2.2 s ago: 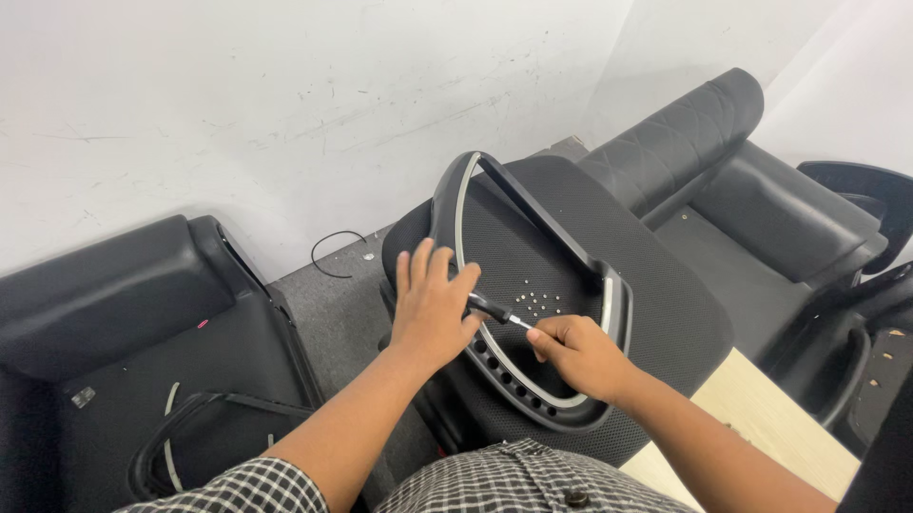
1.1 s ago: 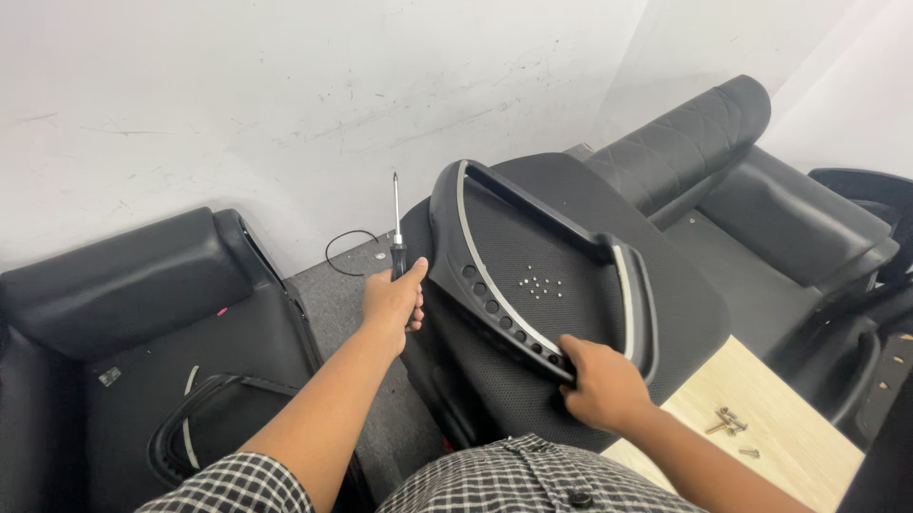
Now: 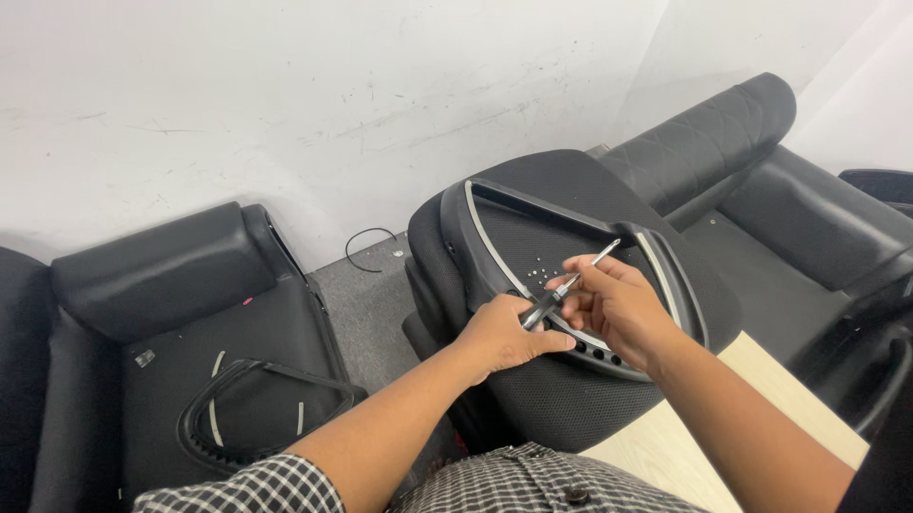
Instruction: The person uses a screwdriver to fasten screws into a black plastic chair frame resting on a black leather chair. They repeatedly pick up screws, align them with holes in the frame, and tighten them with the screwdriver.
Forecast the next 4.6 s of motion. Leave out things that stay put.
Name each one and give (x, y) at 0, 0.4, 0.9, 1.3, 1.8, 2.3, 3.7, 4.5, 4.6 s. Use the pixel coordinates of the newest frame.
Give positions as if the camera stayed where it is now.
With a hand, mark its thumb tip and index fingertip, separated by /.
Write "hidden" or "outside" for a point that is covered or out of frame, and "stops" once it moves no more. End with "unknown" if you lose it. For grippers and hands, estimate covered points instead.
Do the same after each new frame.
black plastic chair armrest frame: (519, 309) (519, 309) (519, 309) (513, 314) (512, 314) (512, 316) (519, 333) stops
black-handled screwdriver: (558, 295) (615, 267) (576, 290) (638, 279) (638, 279) (642, 272) (524, 242) (523, 226) (518, 248)
left hand: (570, 349)/(537, 347) (580, 311)/(546, 270) (554, 269)/(521, 242) (560, 387)/(570, 338) (555, 380)/(574, 338) (555, 384)/(574, 344) (511, 315)/(494, 269) (510, 320)/(508, 289) (509, 321)/(508, 290)
right hand: (584, 265)/(569, 271) (673, 236)/(648, 246) (606, 316)/(602, 341) (632, 307)/(617, 314) (632, 313)/(620, 312) (646, 309)/(636, 307) (546, 271)/(542, 277) (541, 259)/(539, 256) (539, 270)/(537, 266)

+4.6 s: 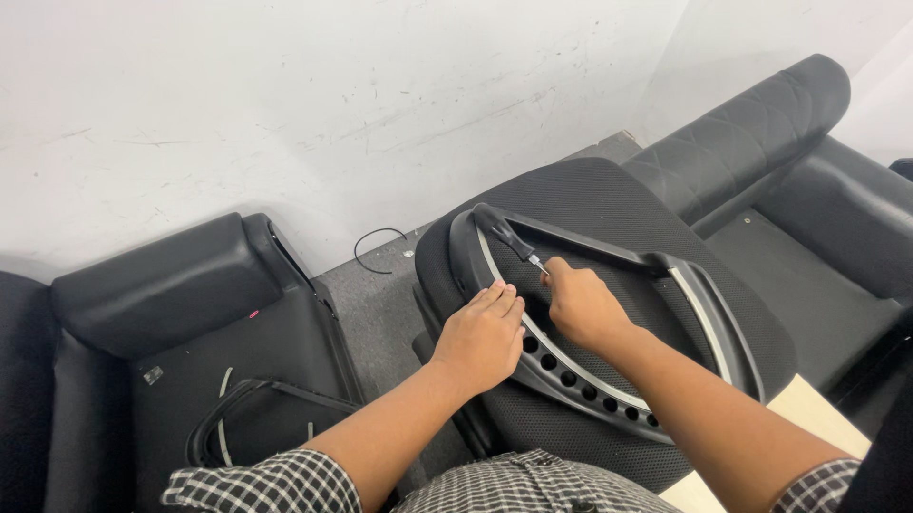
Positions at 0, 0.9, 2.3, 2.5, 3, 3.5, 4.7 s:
black plastic chair armrest frame: (531, 351) (526, 335) (526, 327) (535, 322) (577, 205) (651, 265) (677, 301)
black-handled screwdriver: (528, 255) (565, 301) (458, 310) (456, 314) (463, 328) (459, 330) (480, 366)
left hand: (519, 332)/(518, 300) (542, 284)/(476, 228) (496, 287)/(468, 306) (491, 291)/(466, 308) (480, 288)/(484, 317) (497, 302)/(486, 308) (529, 346)/(505, 365)
right hand: (550, 278)/(548, 274) (577, 315)/(595, 346) (557, 390)/(577, 361) (567, 385)/(587, 358) (566, 307)/(581, 284) (614, 263)/(607, 239) (602, 332)/(606, 313)

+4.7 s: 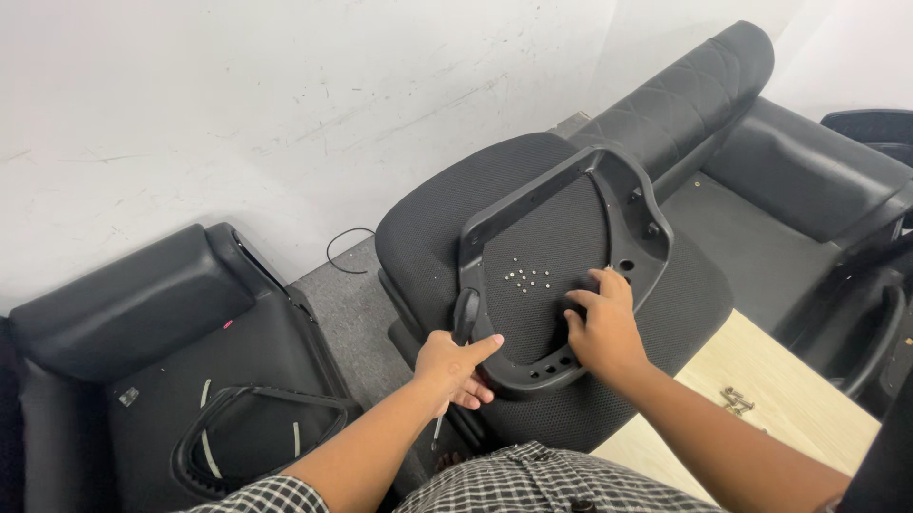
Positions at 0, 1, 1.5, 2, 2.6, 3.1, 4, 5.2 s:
black plastic chair armrest frame: (625, 278) (622, 292) (626, 290) (616, 320) stops
black-handled screwdriver: (452, 362) (456, 367) (459, 359) (505, 307) (588, 269) (572, 276) stops
left hand: (497, 337)/(477, 358) (508, 356)/(479, 373) (508, 358)/(473, 362) (520, 330)/(499, 310) (517, 306)/(515, 291) (527, 303)/(528, 306) (520, 308)/(519, 311) (518, 277)/(524, 288)
right hand: (568, 315)/(571, 297) (554, 292)/(563, 288) (551, 295)/(564, 294) (564, 249)/(534, 269) (642, 263)/(640, 271) (621, 263)/(621, 269) stops

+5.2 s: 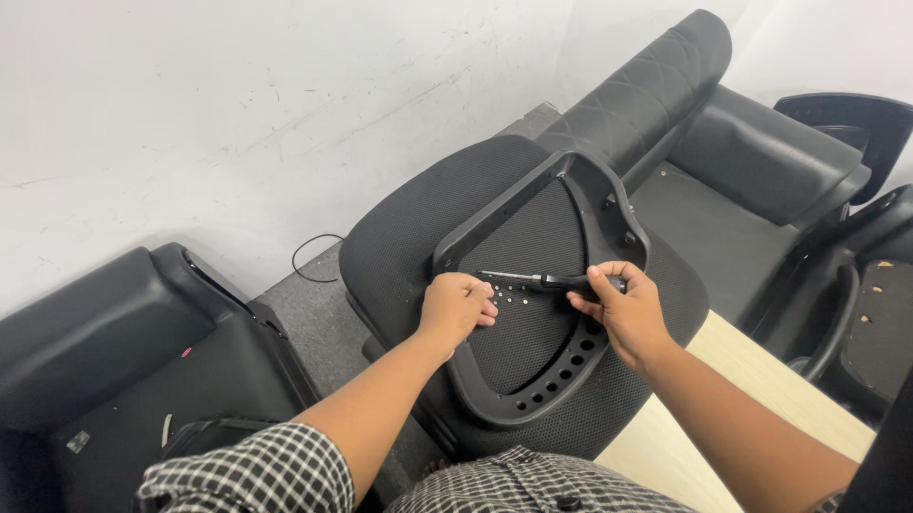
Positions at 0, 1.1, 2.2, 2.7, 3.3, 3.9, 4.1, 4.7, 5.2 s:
black-handled screwdriver: (546, 281) (539, 278) (542, 283) (533, 282) (550, 267) (495, 258) stops
small metal screw: (468, 291) (454, 276) (457, 282) (451, 283) (471, 275) (450, 288) (450, 294) stops
left hand: (486, 285)/(493, 296) (444, 282)/(448, 281) (452, 281)/(456, 279) (442, 282)/(449, 281) (439, 272)/(452, 284) (467, 330)/(449, 304) stops
right hand: (594, 267)/(592, 274) (595, 270)/(591, 263) (602, 263)/(595, 269) (583, 275)/(589, 260) (599, 259)/(610, 242) (513, 246)/(529, 219) (510, 247)/(523, 219) stops

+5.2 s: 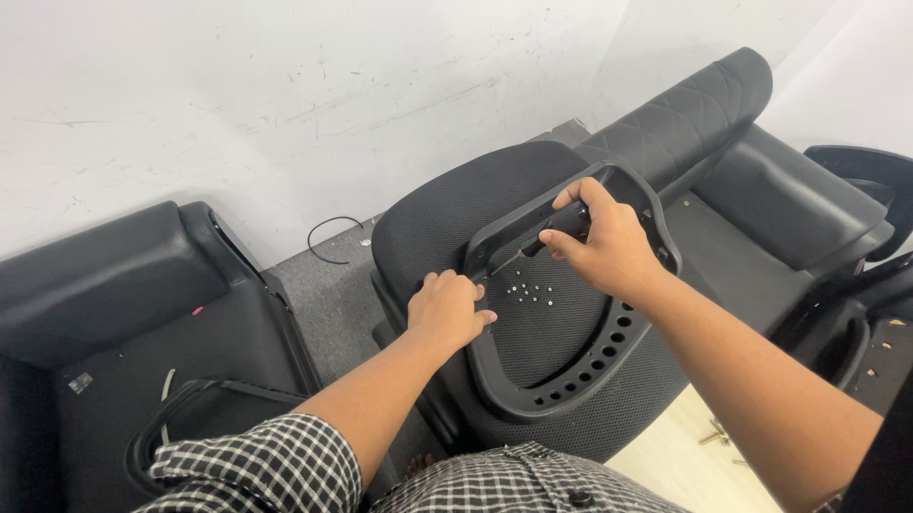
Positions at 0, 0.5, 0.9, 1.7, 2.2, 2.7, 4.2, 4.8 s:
black-handled screwdriver: (528, 248) (523, 249) (515, 246) (496, 242) (499, 236) (495, 233) (492, 238) (488, 251)
left hand: (492, 321)/(476, 293) (493, 321)/(477, 293) (494, 321)/(478, 293) (503, 345)/(476, 288) (498, 337)/(477, 283) (499, 344)/(477, 284) (491, 334)/(483, 283) (497, 336)/(489, 288)
right hand: (544, 237)/(562, 211) (537, 237)/(553, 209) (525, 220)/(527, 204) (509, 222)/(501, 209) (521, 214)/(517, 197) (512, 214)/(508, 205) (501, 213)/(497, 204) (496, 232)/(494, 222)

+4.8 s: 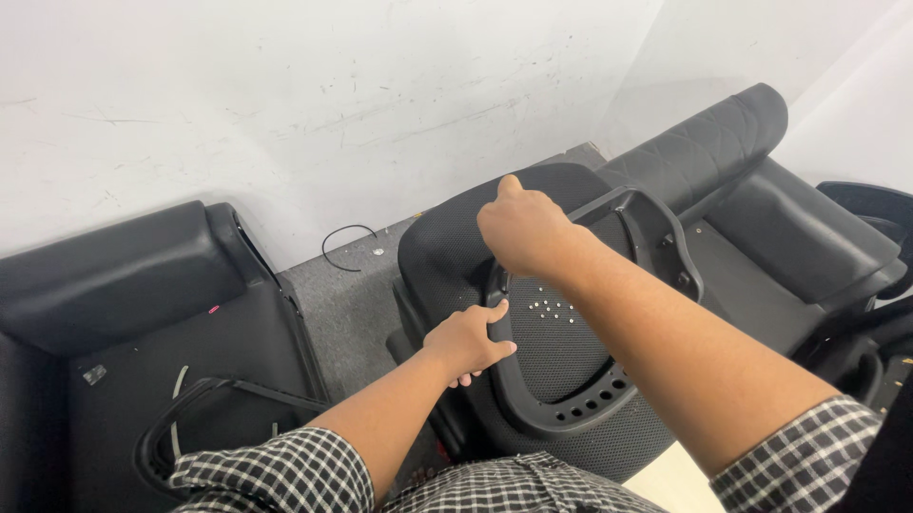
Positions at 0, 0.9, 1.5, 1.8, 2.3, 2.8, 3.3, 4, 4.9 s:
black plastic chair armrest frame: (639, 349) (635, 332) (646, 334) (648, 349) (645, 349) (650, 352) (652, 337) stops
black-handled screwdriver: (506, 264) (529, 248) (529, 250) (536, 250) (532, 254) (526, 258) (524, 251) stops
left hand: (512, 348)/(504, 300) (515, 396)/(481, 292) (512, 393)/(488, 299) (513, 396)/(502, 299) (514, 396)/(504, 299) (526, 383)/(506, 300) (523, 370)/(502, 300) (522, 363)/(503, 294) (519, 360)/(500, 294)
right hand: (516, 245)/(514, 235) (555, 238)/(538, 227) (545, 228)/(532, 220) (538, 212)/(545, 212) (529, 229)/(550, 235) (551, 246)/(529, 231) (553, 227)/(534, 215) (549, 237)/(525, 226) (540, 221)/(529, 212)

